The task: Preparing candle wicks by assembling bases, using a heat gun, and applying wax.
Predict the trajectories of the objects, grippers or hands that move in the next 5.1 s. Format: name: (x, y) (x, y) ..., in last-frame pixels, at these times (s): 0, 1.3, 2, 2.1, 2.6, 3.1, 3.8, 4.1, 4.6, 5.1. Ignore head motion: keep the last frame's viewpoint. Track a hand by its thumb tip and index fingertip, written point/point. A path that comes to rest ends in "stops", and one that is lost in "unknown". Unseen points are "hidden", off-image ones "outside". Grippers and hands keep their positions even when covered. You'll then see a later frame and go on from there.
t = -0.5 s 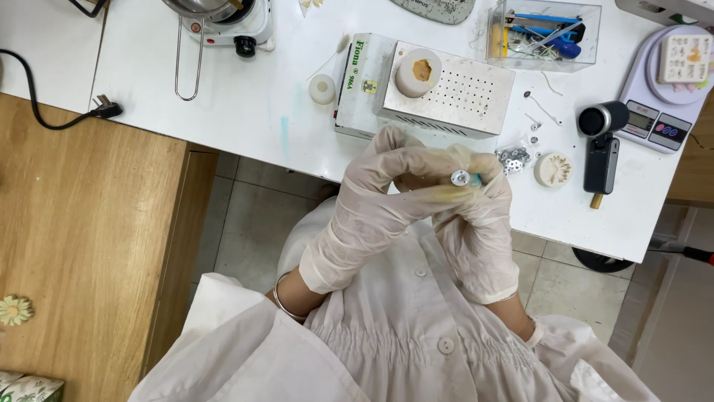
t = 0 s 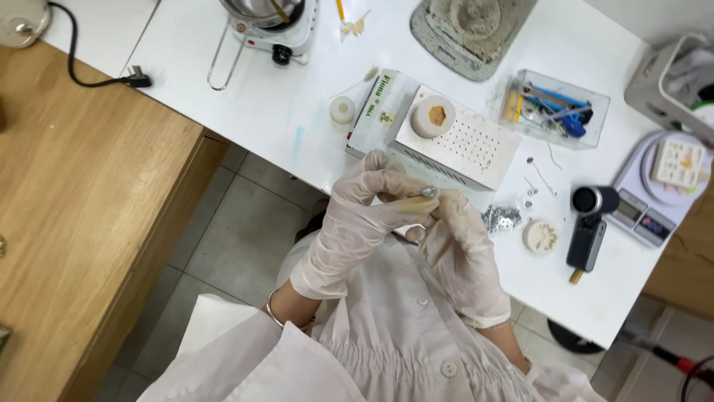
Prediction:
small metal wick base with wick: (428, 192) hidden (266, 110) (265, 109) (249, 114) outside outside outside outside outside
long gold spoon: (279, 11) outside outside outside outside outside outside outside outside outside
steel melting pot with wire handle: (263, 7) outside outside outside outside stops
left hand: (431, 209)/(426, 192) (269, 119)/(270, 115) (263, 117)/(261, 114) (263, 116)/(260, 113) (247, 125)/(245, 113) outside outside outside outside outside
right hand: (452, 203)/(433, 195) outside (335, 35)/(329, 37) (337, 30)/(329, 33) (335, 18)/(326, 19) outside outside outside outside outside

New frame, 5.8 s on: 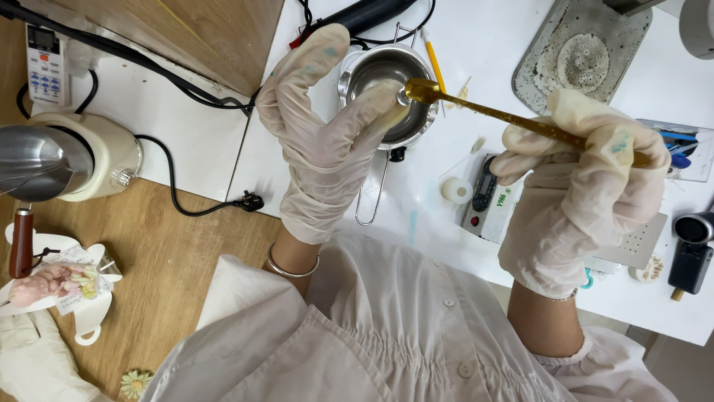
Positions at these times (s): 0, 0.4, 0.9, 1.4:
small metal wick base with wick: (403, 98) (405, 103) (411, 131) (504, 197)
long gold spoon: (524, 123) (476, 99) (398, 117) (450, 160)
left hand: (403, 103)/(395, 88) (406, 106)/(393, 91) (411, 139)/(398, 122) (492, 194)/(512, 190)
right hand: (617, 152)/(585, 145) (535, 100)/(507, 99) (420, 133)/(419, 125) (515, 196)/(515, 170)

